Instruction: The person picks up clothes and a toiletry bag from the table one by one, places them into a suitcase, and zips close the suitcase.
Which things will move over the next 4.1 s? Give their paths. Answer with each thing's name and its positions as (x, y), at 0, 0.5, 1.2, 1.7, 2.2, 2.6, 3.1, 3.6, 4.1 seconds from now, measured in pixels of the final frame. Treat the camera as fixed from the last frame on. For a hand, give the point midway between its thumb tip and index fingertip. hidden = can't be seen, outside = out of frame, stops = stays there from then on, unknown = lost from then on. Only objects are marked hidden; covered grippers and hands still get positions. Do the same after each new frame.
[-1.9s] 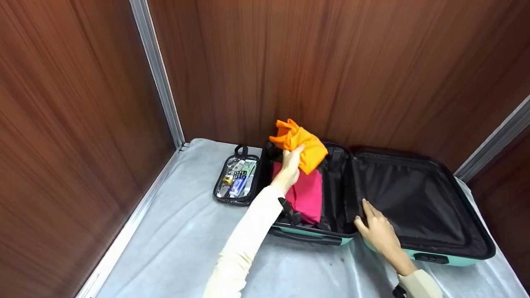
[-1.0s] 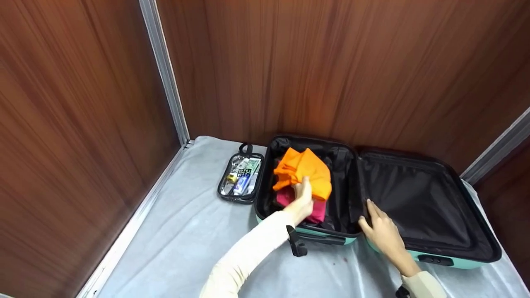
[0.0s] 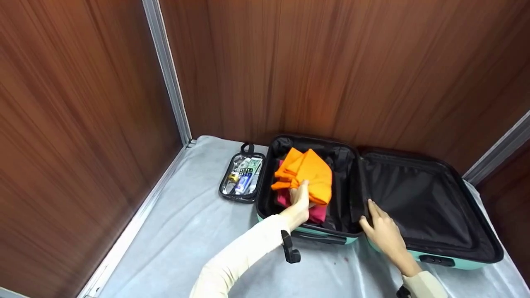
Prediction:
left hand: (311, 180) (307, 181) (302, 183) (297, 185) (291, 182) (287, 179) (280, 176) (274, 172) unknown

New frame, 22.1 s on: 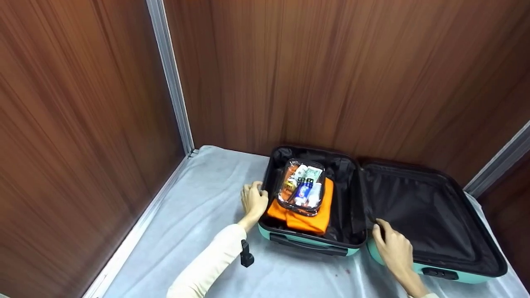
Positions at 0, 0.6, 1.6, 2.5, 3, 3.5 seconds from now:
right hand: (381, 219) (391, 226) (442, 249) (448, 264) (444, 267) unknown

